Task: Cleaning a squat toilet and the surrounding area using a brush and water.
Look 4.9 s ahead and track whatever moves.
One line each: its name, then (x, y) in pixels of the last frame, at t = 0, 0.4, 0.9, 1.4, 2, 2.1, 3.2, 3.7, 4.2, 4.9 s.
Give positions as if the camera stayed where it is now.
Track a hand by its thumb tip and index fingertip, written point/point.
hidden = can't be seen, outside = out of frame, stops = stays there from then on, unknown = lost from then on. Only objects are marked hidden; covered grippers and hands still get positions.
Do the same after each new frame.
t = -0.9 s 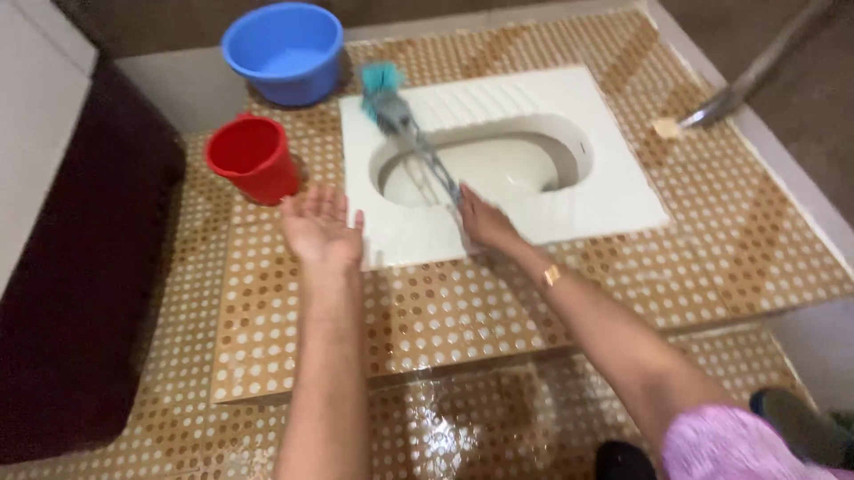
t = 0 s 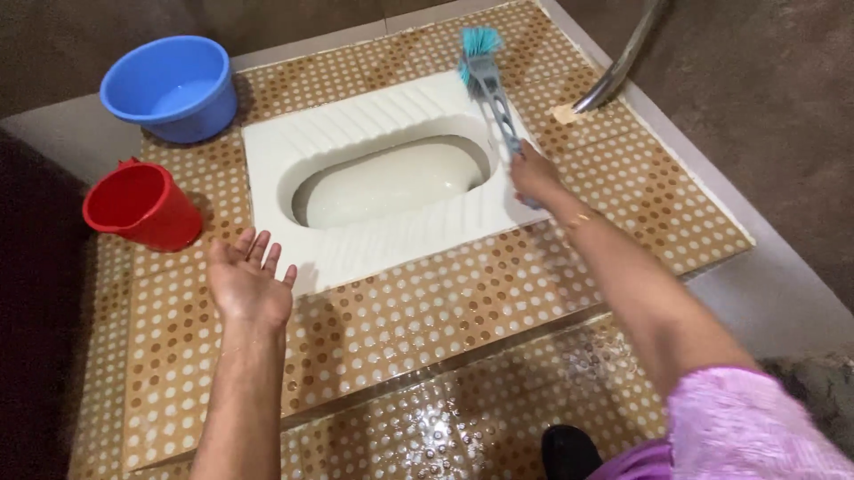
grey toilet brush with teal bristles: (498, 109) (396, 108) (352, 116) (302, 142) (327, 145) (334, 116) (424, 114) (451, 110) (385, 137) (366, 145)
left hand: (217, 241)/(254, 229) (262, 206)/(292, 196) (234, 211)/(267, 198) (160, 227)/(204, 203) (166, 215)/(210, 190) (190, 212)/(231, 189) (211, 223)/(248, 205) (205, 225)/(246, 198) (289, 220)/(315, 210) (268, 273)/(294, 255)
right hand: (512, 161)/(518, 141) (424, 165)/(428, 143) (383, 170)/(388, 150) (354, 194)/(355, 171) (373, 180)/(371, 159) (390, 163)/(385, 145) (453, 164)/(452, 143) (474, 152)/(474, 129) (430, 179)/(422, 154) (407, 190)/(399, 162)

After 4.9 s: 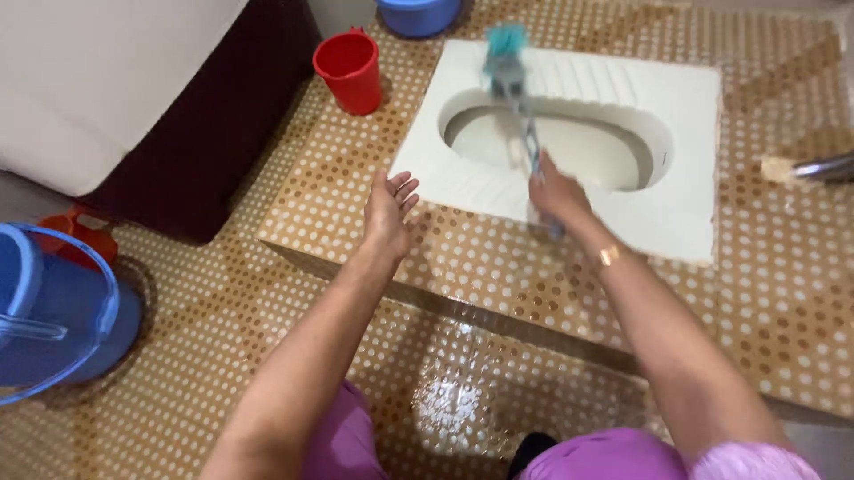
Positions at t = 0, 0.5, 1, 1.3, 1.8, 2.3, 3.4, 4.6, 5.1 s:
grey toilet brush with teal bristles: (523, 117) (485, 160) (496, 176) (479, 177) (533, 237) (686, 266) (768, 273) (716, 145) (626, 150)
left hand: (380, 173)/(408, 173) (353, 176)/(385, 172) (343, 178)/(375, 173) (355, 180)/(389, 181) (398, 156)/(427, 159) (486, 178)/(523, 177) (493, 201)/(533, 200) (454, 206)/(492, 201) (458, 213)/(497, 209)
right hand: (533, 177)/(542, 149) (523, 212)/(526, 187) (542, 240)/(543, 210) (528, 246)/(530, 216) (606, 324)/(602, 282) (725, 391)/(738, 353) (769, 368)/(794, 345) (682, 193)/(702, 178) (637, 208)/(649, 189)

